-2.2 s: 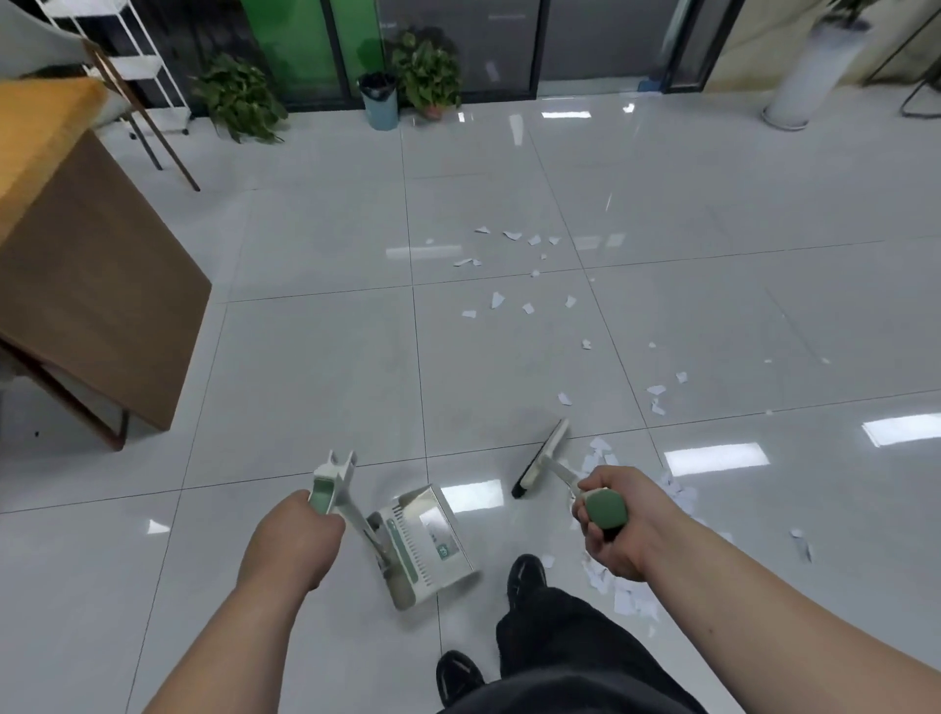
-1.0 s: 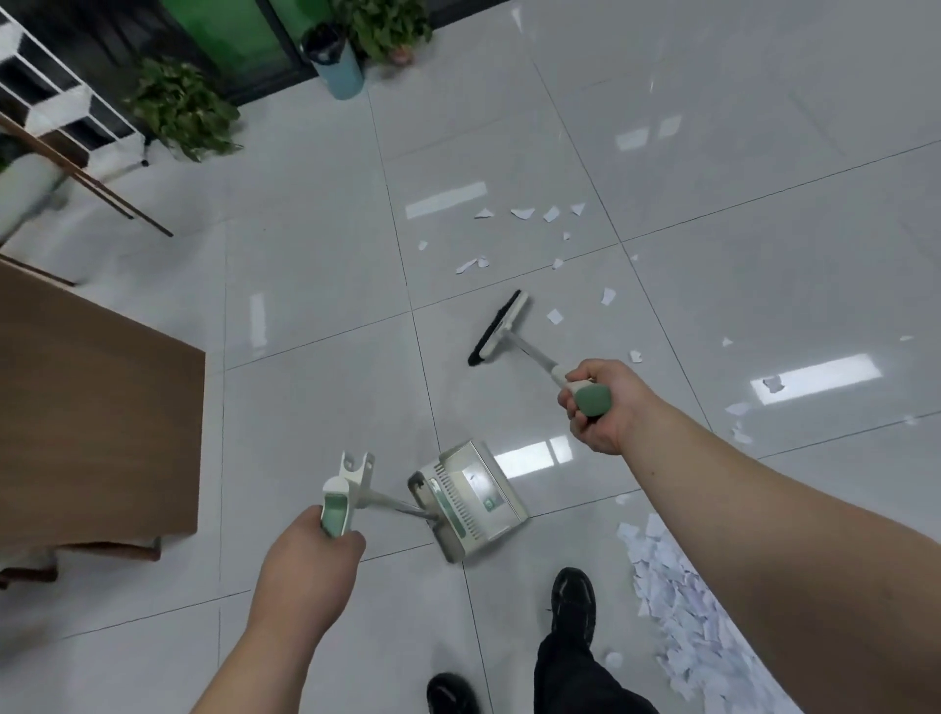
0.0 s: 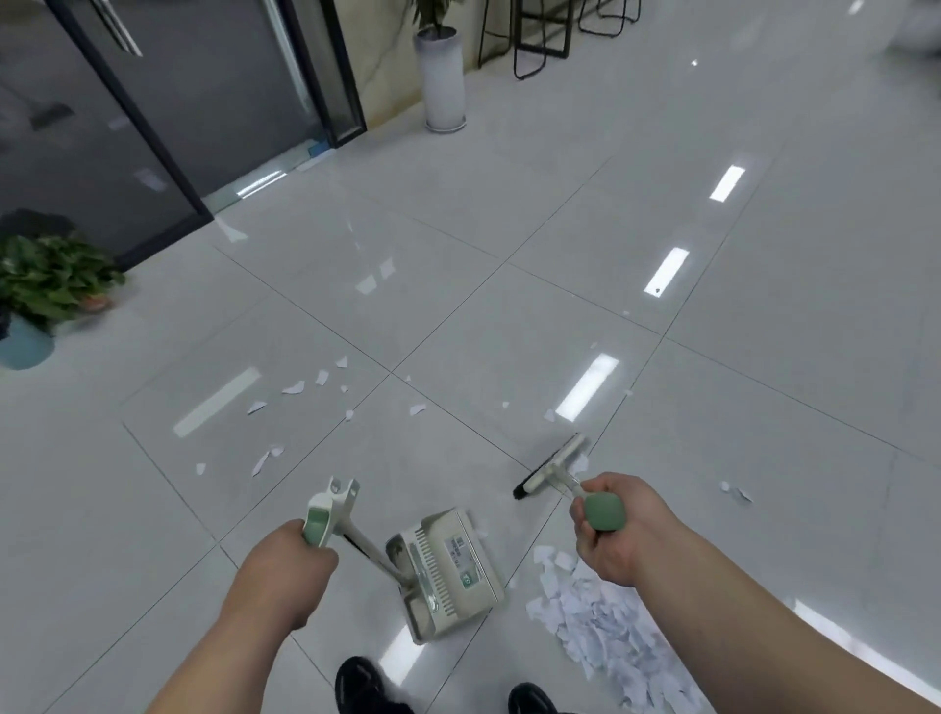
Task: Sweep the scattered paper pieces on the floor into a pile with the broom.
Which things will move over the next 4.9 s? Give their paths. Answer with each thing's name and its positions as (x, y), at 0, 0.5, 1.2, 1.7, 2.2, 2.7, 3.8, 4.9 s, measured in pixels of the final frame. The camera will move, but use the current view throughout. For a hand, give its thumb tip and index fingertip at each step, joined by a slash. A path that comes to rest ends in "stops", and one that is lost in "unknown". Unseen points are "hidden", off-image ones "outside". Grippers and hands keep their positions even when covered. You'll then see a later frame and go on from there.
white and green broom: (563, 476) (251, 440) (40, 442) (129, 379) (217, 327) (231, 322) (214, 450) (331, 424)
long-handled dustpan: (437, 574) (217, 566) (21, 554) (71, 463) (124, 371) (96, 373) (59, 494) (232, 459)
white paper pieces: (610, 630) (610, 630) (610, 630) (149, 329) (199, 292) (615, 562) stops
left hand: (309, 562)/(313, 561) (83, 580)/(77, 569) outside outside (8, 392)/(8, 391) (17, 351)/(15, 348) outside (150, 393)/(149, 391)
right hand: (574, 491)/(577, 494) (275, 465)/(286, 470) (79, 451)/(86, 454) (157, 376)/(175, 385) (249, 335)/(259, 344) (237, 347)/(248, 356) (247, 492)/(258, 503) (338, 480)/(343, 485)

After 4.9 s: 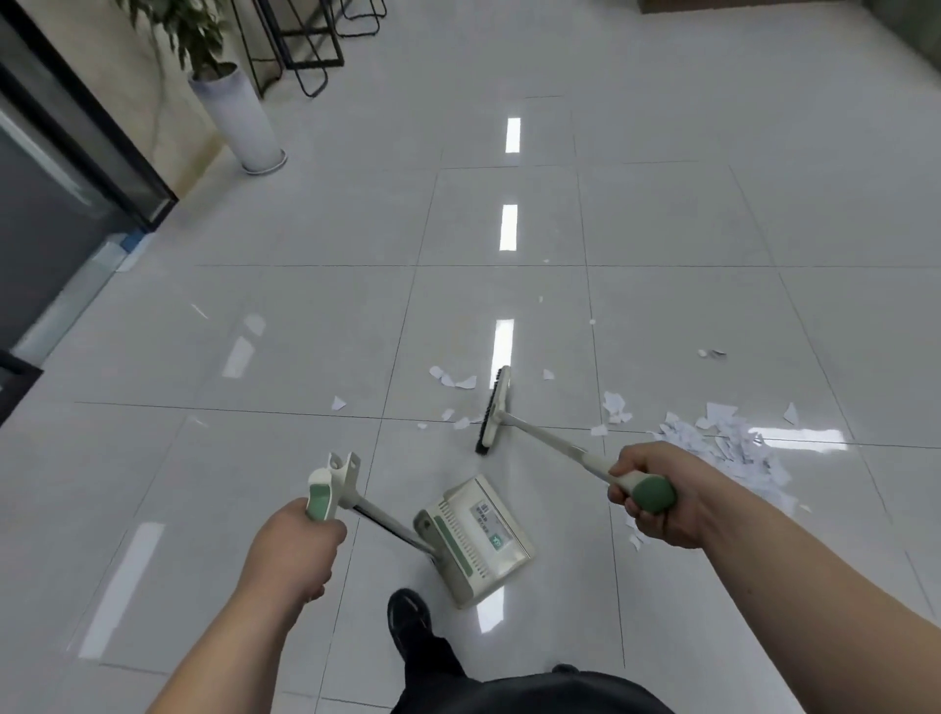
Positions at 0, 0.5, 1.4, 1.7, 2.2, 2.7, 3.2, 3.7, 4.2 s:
white and green broom: (553, 440) (292, 384) (419, 371) (541, 393) (676, 372) (563, 278) (497, 206) (544, 221) (613, 199)
long-handled dustpan: (465, 542) (260, 458) (312, 421) (411, 429) (525, 434) (481, 329) (428, 255) (441, 242) (507, 230)
white paper pieces: (728, 453) (728, 453) (728, 453) (728, 453) (679, 473) (720, 444) (720, 444) (720, 444) (631, 353)
left hand: (322, 537)/(324, 534) (167, 487)/(162, 483) (239, 411)/(240, 407) (330, 401)/(332, 396) (429, 382)/(432, 380) (400, 300)/(402, 298) (385, 244)/(383, 244) (402, 221)/(402, 224) (451, 200)/(452, 200)
right hand: (616, 479)/(612, 483) (338, 398)/(341, 403) (466, 395)/(467, 403) (598, 428)/(595, 437) (726, 404)/(717, 417) (598, 302)/(594, 312) (517, 228)/(515, 237) (568, 236)/(567, 245) (614, 203)/(618, 205)

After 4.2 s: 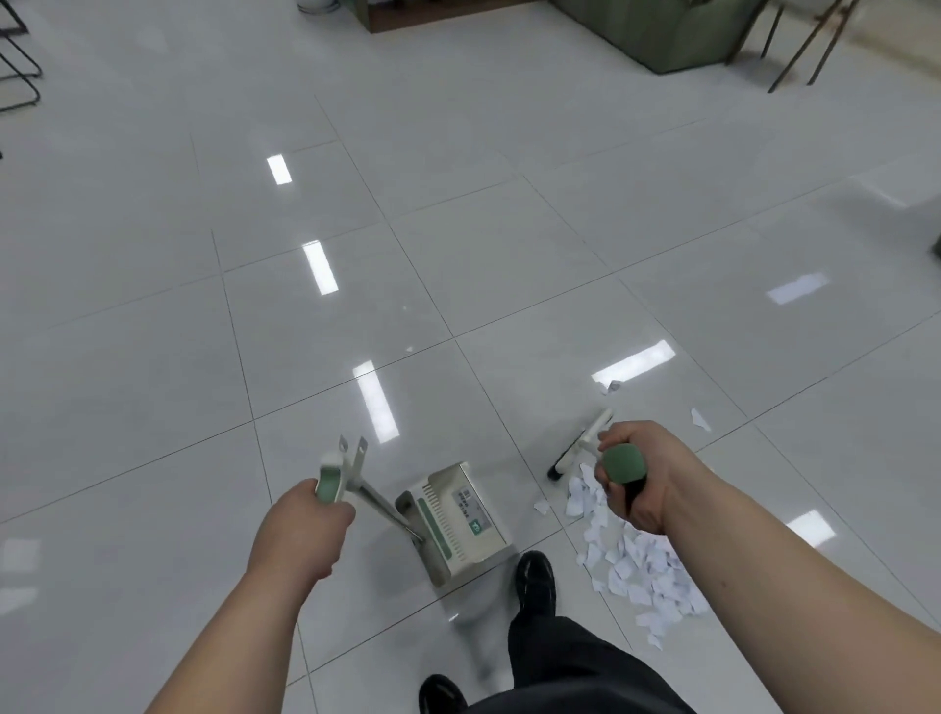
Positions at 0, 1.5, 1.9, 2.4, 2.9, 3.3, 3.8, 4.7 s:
white and green broom: (591, 445) (349, 298) (405, 301) (448, 261) (413, 214) (430, 218) (500, 299) (630, 353)
long-handled dustpan: (445, 526) (277, 350) (271, 324) (319, 297) (373, 273) (374, 260) (374, 294) (526, 403)
white paper pieces: (640, 552) (568, 438) stops
left hand: (331, 519)/(333, 516) (207, 342)/(205, 340) (219, 305)/(223, 308) (262, 264)/(265, 266) (294, 256)/(294, 255) (310, 244)/(310, 242) (320, 269)/(321, 266) (454, 357)/(457, 350)
right hand: (599, 455)/(601, 450) (396, 325)/(403, 331) (457, 325)/(463, 333) (485, 282)/(487, 288) (444, 242)/(445, 244) (463, 247)/(462, 247) (544, 338)/(545, 344) (667, 398)/(667, 408)

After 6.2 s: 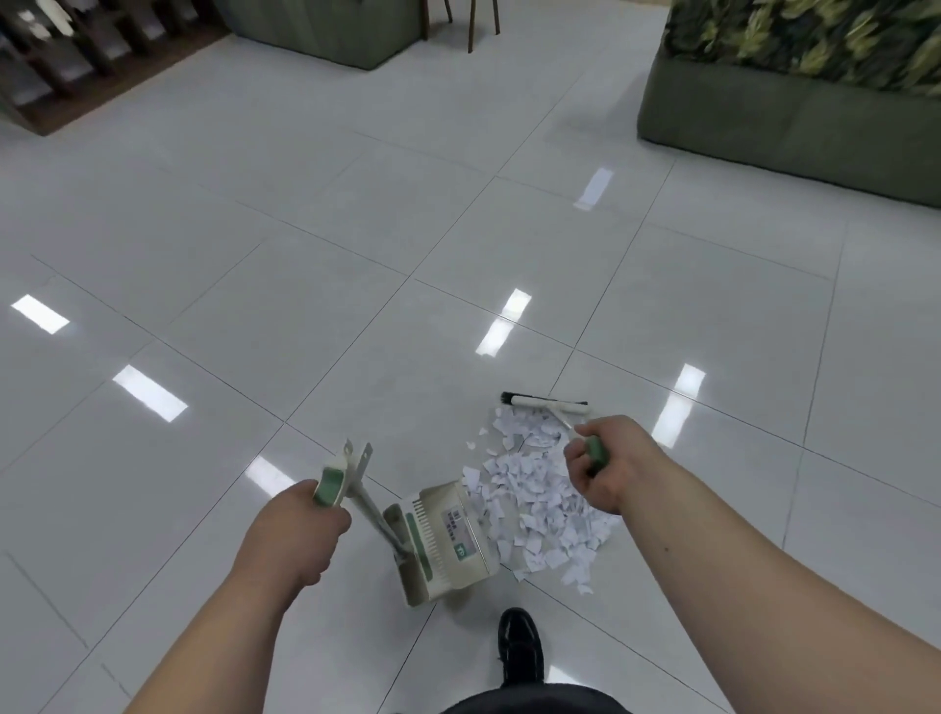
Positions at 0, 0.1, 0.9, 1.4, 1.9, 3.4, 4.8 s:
white and green broom: (565, 421) (582, 428) (695, 484) (721, 576) (639, 690) outside (557, 695)
long-handled dustpan: (434, 542) (433, 543) (485, 566) (479, 597) (459, 615) (414, 642) (396, 709)
white paper pieces: (541, 493) (543, 497) (548, 487) (548, 487) (548, 487) (441, 654) (549, 661)
left hand: (325, 526)/(324, 521) (333, 528)/(333, 523) (392, 572)/(393, 569) (335, 654)/(337, 650) outside outside outside
right hand: (573, 440)/(573, 442) (605, 456)/(605, 451) (758, 553)/(747, 551) (867, 679)/(866, 686) outside outside (685, 708)/(679, 707)

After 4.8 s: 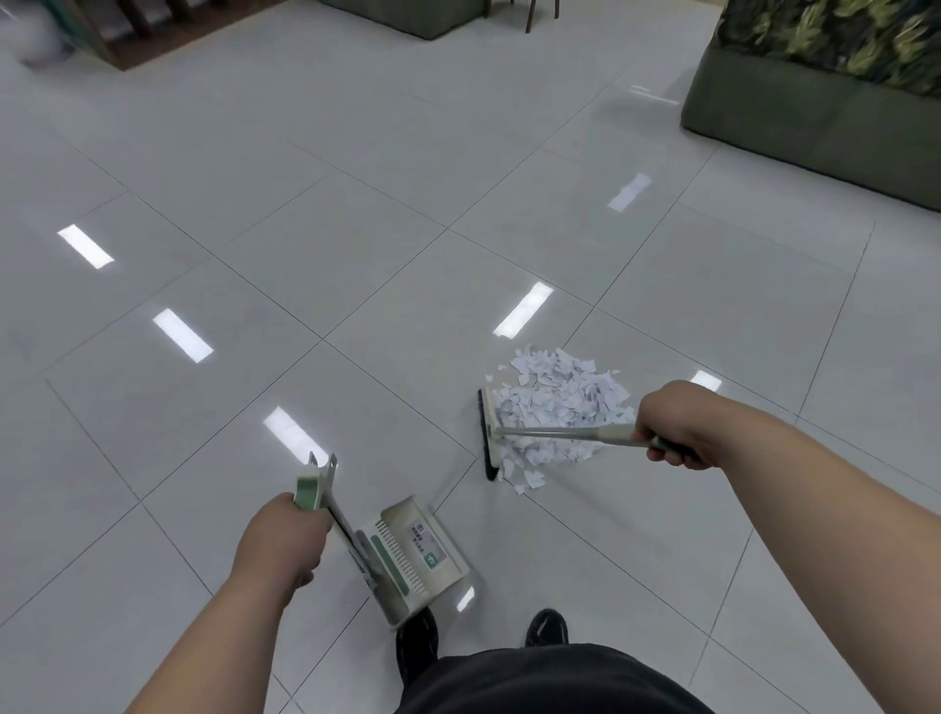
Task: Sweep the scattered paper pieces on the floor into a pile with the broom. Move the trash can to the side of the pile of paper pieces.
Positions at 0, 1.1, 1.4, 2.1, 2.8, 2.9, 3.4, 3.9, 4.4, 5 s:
white and green broom: (559, 433) (665, 423) (629, 399) (568, 388) (637, 554) (661, 611) outside hidden hidden hidden
long-handled dustpan: (403, 559) (447, 542) (461, 512) (481, 487) (485, 497) (485, 497) (485, 497) hidden hidden hidden
white paper pieces: (556, 409) (606, 399) (599, 397) (564, 399) (564, 399) (564, 399) (564, 399) (564, 399) hidden hidden
left hand: (310, 528)/(308, 528) (377, 513)/(381, 511) (401, 493)/(405, 491) (443, 441)/(430, 457) (456, 411)/(457, 400) (478, 420)/(479, 417) (763, 593)/(782, 594) unknown
right hand: (653, 435)/(649, 438) (790, 415)/(801, 423) (783, 383)/(776, 397) (634, 279)/(666, 291) (625, 410)/(648, 410) (641, 447)/(666, 450) outside unknown

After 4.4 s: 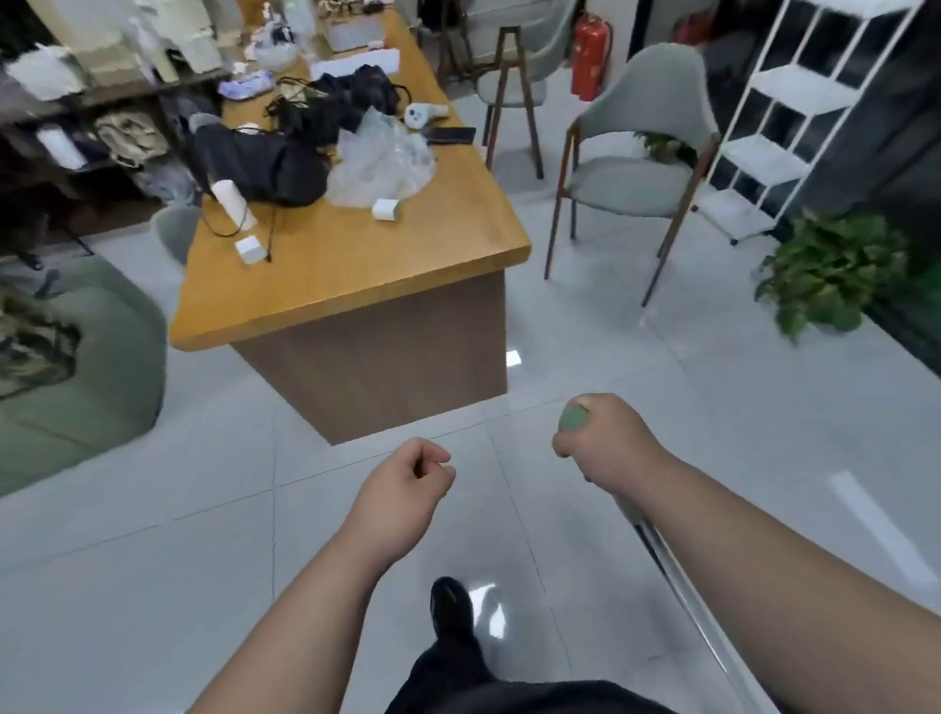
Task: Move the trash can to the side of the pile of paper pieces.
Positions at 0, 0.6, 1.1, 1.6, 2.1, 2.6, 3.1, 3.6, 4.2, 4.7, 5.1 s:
white and green broom: (676, 574) (772, 404) outside outside outside outside outside outside outside outside outside
left hand: (446, 466)/(451, 464) (663, 276)/(668, 275) (902, 250)/(908, 251) outside outside outside outside outside outside outside outside
right hand: (563, 446)/(576, 443) (760, 335)/(779, 323) outside outside outside outside outside outside outside outside outside

